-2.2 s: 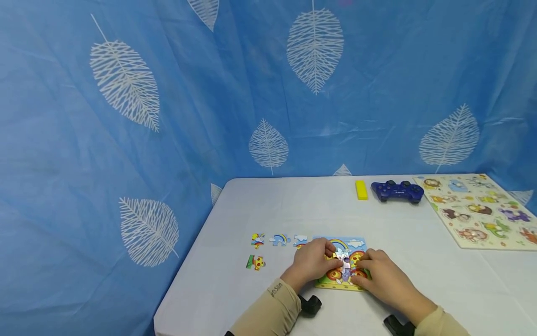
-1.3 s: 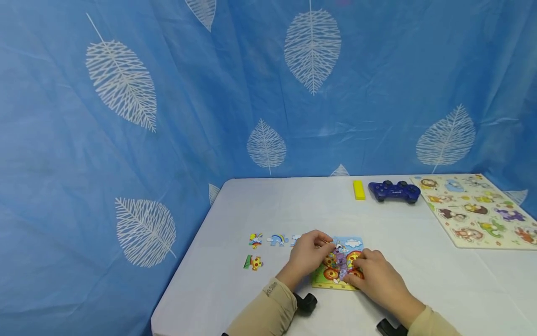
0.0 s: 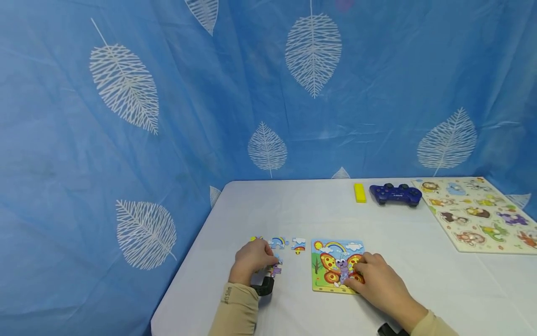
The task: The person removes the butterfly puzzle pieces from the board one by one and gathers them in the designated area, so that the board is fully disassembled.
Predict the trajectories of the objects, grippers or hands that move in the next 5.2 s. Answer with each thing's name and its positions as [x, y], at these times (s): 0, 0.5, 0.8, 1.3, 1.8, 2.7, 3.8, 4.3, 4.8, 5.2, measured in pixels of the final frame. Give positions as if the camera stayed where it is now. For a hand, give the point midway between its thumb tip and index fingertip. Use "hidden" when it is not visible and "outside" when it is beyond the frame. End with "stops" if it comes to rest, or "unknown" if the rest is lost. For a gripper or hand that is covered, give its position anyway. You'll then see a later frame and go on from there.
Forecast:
yellow wing puzzle piece: [355, 262] [355, 262] [355, 262] [355, 262] [355, 262] [355, 263] [356, 263] [356, 262] [355, 261] [317, 242]
left hand: [276, 262] [288, 257] [336, 264] [340, 275] [340, 275] [355, 263] [356, 259] [355, 256] [355, 252] [318, 237]
right hand: [351, 282] [351, 282] [351, 283] [355, 278] [365, 281] [366, 283] unknown

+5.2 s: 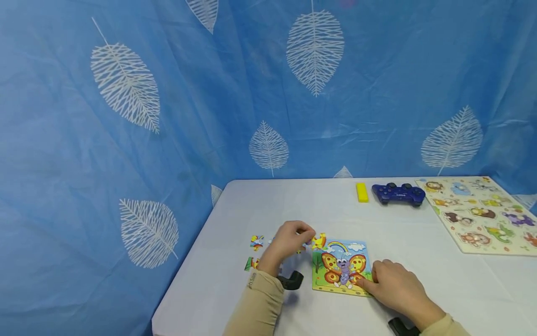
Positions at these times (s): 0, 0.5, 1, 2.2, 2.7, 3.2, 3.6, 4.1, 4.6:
yellow wing puzzle piece: [318, 242] [297, 263] stops
left hand: [319, 238] [295, 258] [311, 258] [336, 277] [335, 279] [336, 279] [335, 280] [335, 277] [334, 260]
right hand: [369, 285] [369, 285] [369, 285] [345, 284] stops

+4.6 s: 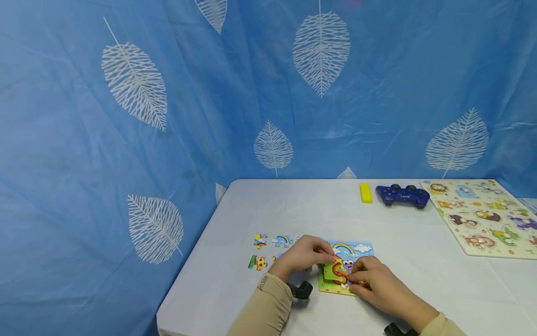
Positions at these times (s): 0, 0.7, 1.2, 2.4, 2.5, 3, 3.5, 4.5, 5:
green corner puzzle piece with red arc: [333, 271] [260, 278] [252, 290] stops
left hand: [337, 259] [268, 265] [259, 277] [297, 273] [316, 275] [363, 286] [360, 285] [354, 285] [357, 280]

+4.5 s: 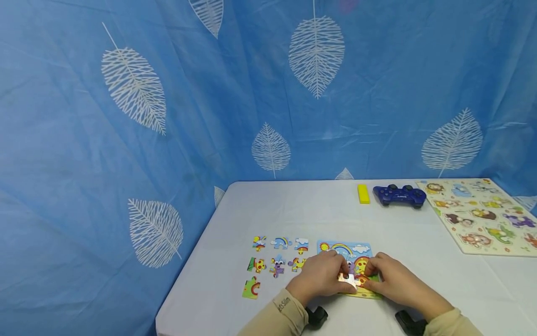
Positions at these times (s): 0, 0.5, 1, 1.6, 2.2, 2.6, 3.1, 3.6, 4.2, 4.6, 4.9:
purple butterfly tail puzzle piece: [347, 281] [350, 280] [321, 273] [277, 288] [278, 289] [281, 290] [272, 288] stops
left hand: [354, 285] [356, 279] [324, 267] [280, 281] [282, 289] [286, 283] [344, 275] [357, 289] [359, 286] [369, 283] [370, 282]
right hand: [367, 284] [368, 284] [367, 283] [367, 283] [367, 283] [367, 283] [368, 284] [367, 284] [368, 256] stops

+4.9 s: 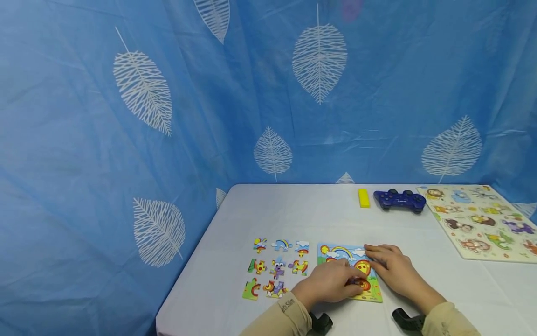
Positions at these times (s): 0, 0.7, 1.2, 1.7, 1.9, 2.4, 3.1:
green corner puzzle piece with orange wing: [367, 288] [366, 287] [363, 284] [300, 288] [296, 289] stops
left hand: [369, 284] [368, 285] [366, 275] [306, 281] [301, 282] [300, 287] unknown

